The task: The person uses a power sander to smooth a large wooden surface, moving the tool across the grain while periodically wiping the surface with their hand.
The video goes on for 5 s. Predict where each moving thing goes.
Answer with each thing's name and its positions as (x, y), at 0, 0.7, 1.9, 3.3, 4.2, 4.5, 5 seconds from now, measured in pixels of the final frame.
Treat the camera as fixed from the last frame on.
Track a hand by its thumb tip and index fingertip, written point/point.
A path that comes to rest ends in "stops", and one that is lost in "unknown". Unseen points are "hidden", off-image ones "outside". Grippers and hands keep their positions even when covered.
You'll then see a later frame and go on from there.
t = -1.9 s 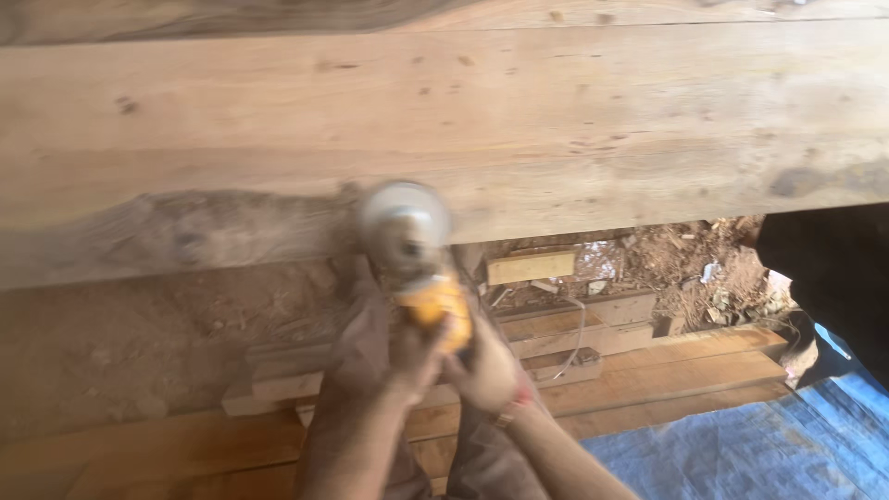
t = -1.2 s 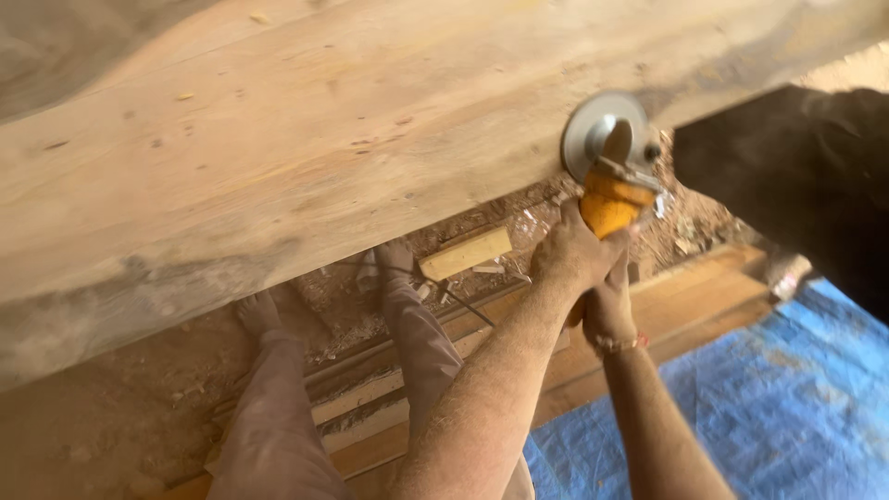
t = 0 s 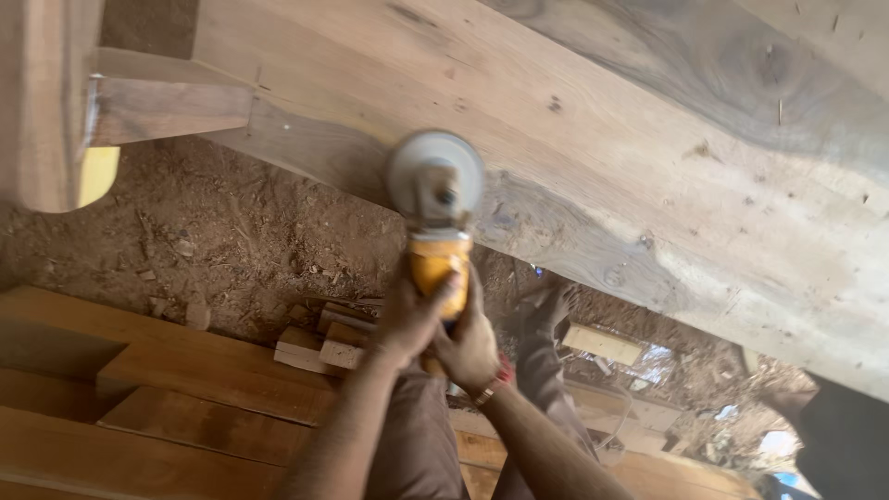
yellow angle grinder with sanding disc: (439, 240) (584, 299) (769, 320) (560, 270) (758, 360) (829, 395) outside
left hand: (454, 276)/(446, 249) (613, 335)/(580, 302) (522, 195)/(478, 114) (589, 300)/(560, 276) (809, 399)/(759, 368) (884, 437)/(820, 396) (807, 372)/(810, 302)
right hand: (435, 314)/(473, 262) (573, 363)/(614, 315) (746, 364)/(759, 337) (571, 339)/(597, 283) (743, 413)/(756, 386) (792, 439)/(799, 423) outside

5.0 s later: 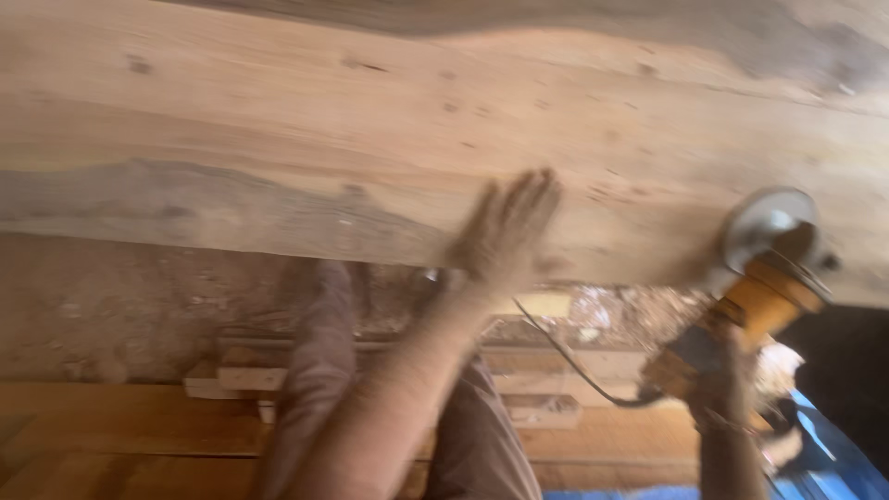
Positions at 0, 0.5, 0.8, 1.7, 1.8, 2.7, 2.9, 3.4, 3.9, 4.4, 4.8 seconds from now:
yellow angle grinder with sanding disc: (756, 303) (502, 230) (153, 191) (56, 226) (104, 225) (501, 251) (578, 255) (696, 258) (392, 188) outside outside
left hand: (566, 268)/(552, 189) (53, 185)/outside (74, 275)/(115, 254) (10, 268)/(86, 235) (98, 266)/(139, 232) (521, 296)/(497, 260) (605, 300)/(566, 263) (427, 215)/(426, 103) outside outside outside
right hand: (727, 333)/(711, 317) (482, 291)/(503, 268) (154, 277)/(188, 218) (109, 296)/(132, 221) (142, 297)/(167, 223) (509, 317)/(538, 268) (569, 316)/(592, 286) (673, 295)/(674, 277) (368, 258)/(404, 223) outside outside

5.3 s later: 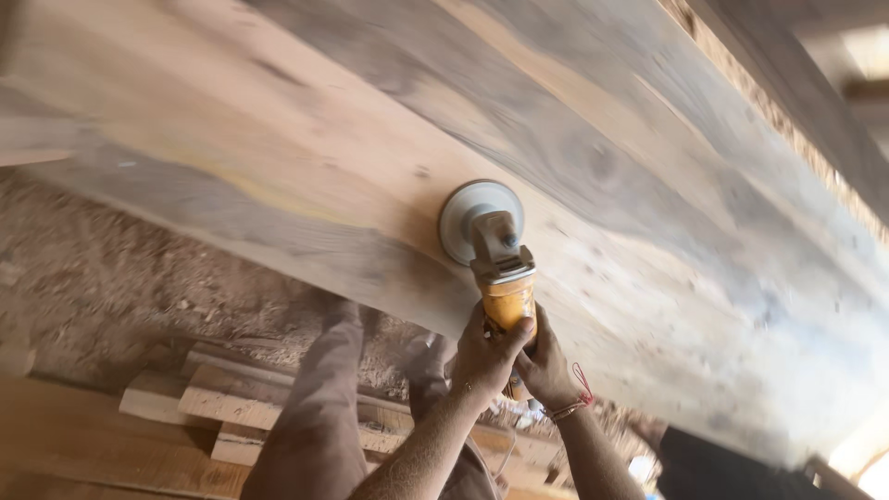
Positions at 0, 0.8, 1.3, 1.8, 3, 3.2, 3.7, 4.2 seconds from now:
yellow angle grinder with sanding disc: (503, 283) (657, 362) (560, 270) (268, 233) (669, 386) (704, 409) (769, 387) (651, 224)
left hand: (529, 321)/(507, 294) (607, 352)/(613, 290) (281, 180)/(188, 97) (300, 291)/(297, 276) (714, 418)/(673, 387) (741, 442)/(702, 414) (665, 287)/(666, 226) (464, 134)/(390, 77)
right hand: (507, 339)/(527, 296) (642, 401)/(633, 387) (546, 321)/(557, 294) (288, 297)/(320, 239) (643, 429)/(646, 413) (678, 442)/(674, 426) (760, 408)/(750, 402) (636, 264)/(639, 250)

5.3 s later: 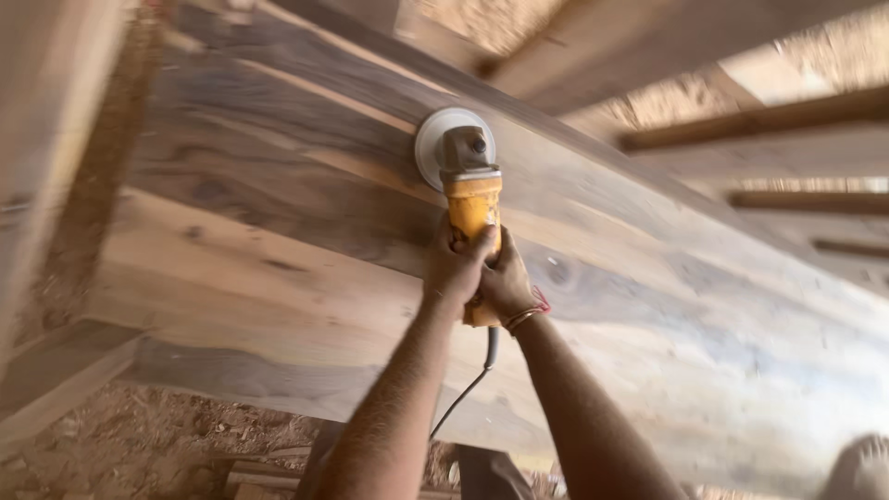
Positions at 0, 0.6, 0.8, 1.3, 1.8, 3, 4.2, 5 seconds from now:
yellow angle grinder with sanding disc: (471, 197) (692, 257) (763, 291) (798, 347) (672, 301) (732, 336) (615, 271) (631, 280)
left hand: (494, 225)/(470, 202) (733, 285)/(690, 263) (789, 317)/(737, 287) (730, 297)/(729, 236) (676, 337)/(639, 325) (727, 347)/(700, 310) (648, 288)/(594, 269) (663, 298)/(628, 289)
right hand: (463, 252)/(486, 221) (680, 302)/(689, 278) (741, 320)/(742, 304) (789, 360)/(780, 357) (653, 336)/(660, 323) (722, 360)/(719, 351) (605, 314)/(618, 292) (642, 338)/(641, 308)

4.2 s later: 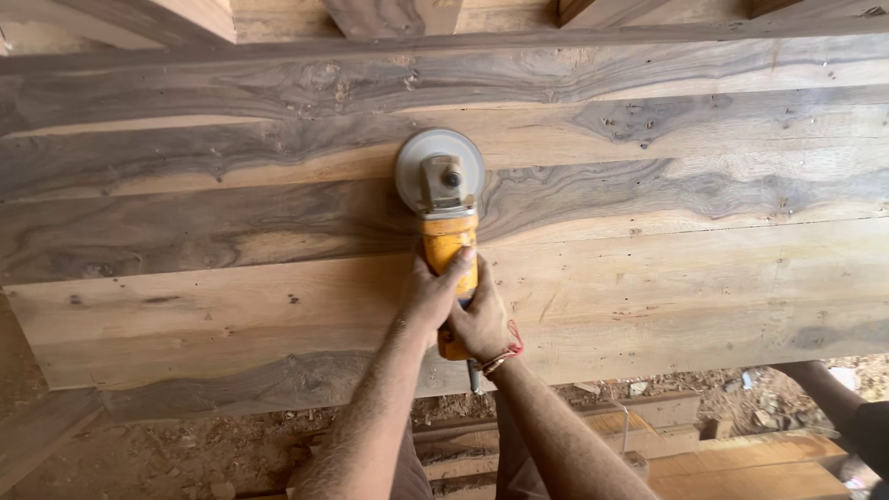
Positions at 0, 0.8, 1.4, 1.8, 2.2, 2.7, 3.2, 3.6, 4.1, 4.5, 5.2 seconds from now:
yellow angle grinder with sanding disc: (447, 233) (467, 239) (769, 244) (785, 246) (550, 230) (410, 238) (527, 244) (705, 246) (625, 238) (431, 250) (547, 269)
left hand: (467, 252)/(433, 235) (487, 259)/(483, 244) (730, 252)/(687, 192) (588, 263)/(547, 189) (578, 251)/(555, 244) (426, 259)/(408, 247) (553, 267)/(544, 250) (627, 249)/(580, 185) (541, 316)/(507, 241) (459, 269)/(453, 260) (581, 288)/(571, 272)
right hand: (443, 290)/(474, 250) (487, 308)/(509, 260) (752, 281)/(765, 265) (769, 277)/(769, 263) (548, 289)/(571, 249) (428, 302)/(452, 250) (548, 307)/(568, 257) (691, 292)/(710, 269) (612, 286)/(629, 260) (455, 314)/(476, 267) (558, 330)/(586, 288)

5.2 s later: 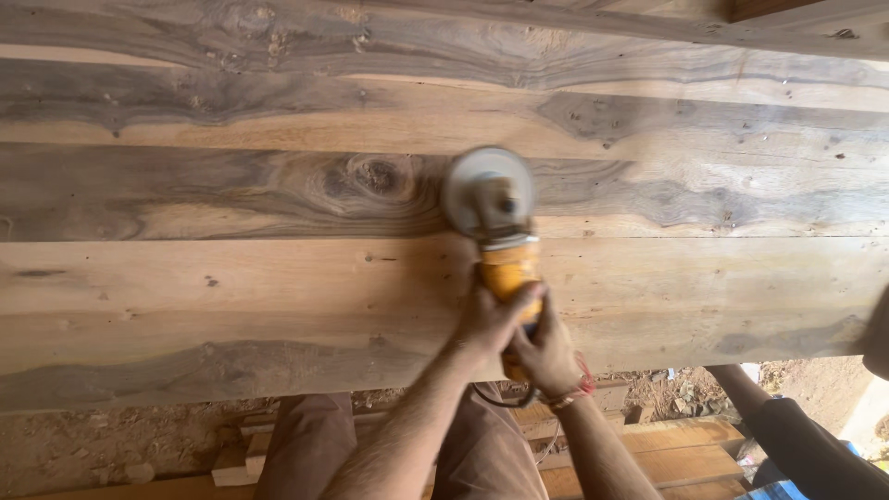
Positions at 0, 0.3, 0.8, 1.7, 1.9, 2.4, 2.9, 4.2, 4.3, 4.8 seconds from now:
yellow angle grinder with sanding disc: (506, 258) (615, 254) (423, 237) (477, 258) (532, 267) (667, 266) (491, 222) (685, 230) (682, 223) (543, 221)
left hand: (540, 282)/(531, 264) (639, 287)/(595, 258) (456, 265)/(414, 238) (512, 283)/(493, 255) (569, 294)/(538, 270) (482, 194)/(426, 111) (494, 291)/(463, 258) (500, 160)/(432, 82) (514, 184)/(455, 98) (577, 279)/(541, 261)
right hand: (513, 322)/(544, 279) (589, 307)/(609, 280) (422, 306)/(460, 262) (488, 330)/(519, 276) (532, 333)/(564, 290) (643, 307)/(663, 286) (483, 288)/(495, 257) (668, 279)/(685, 254) (665, 273)/(682, 247) (529, 286)/(567, 244)

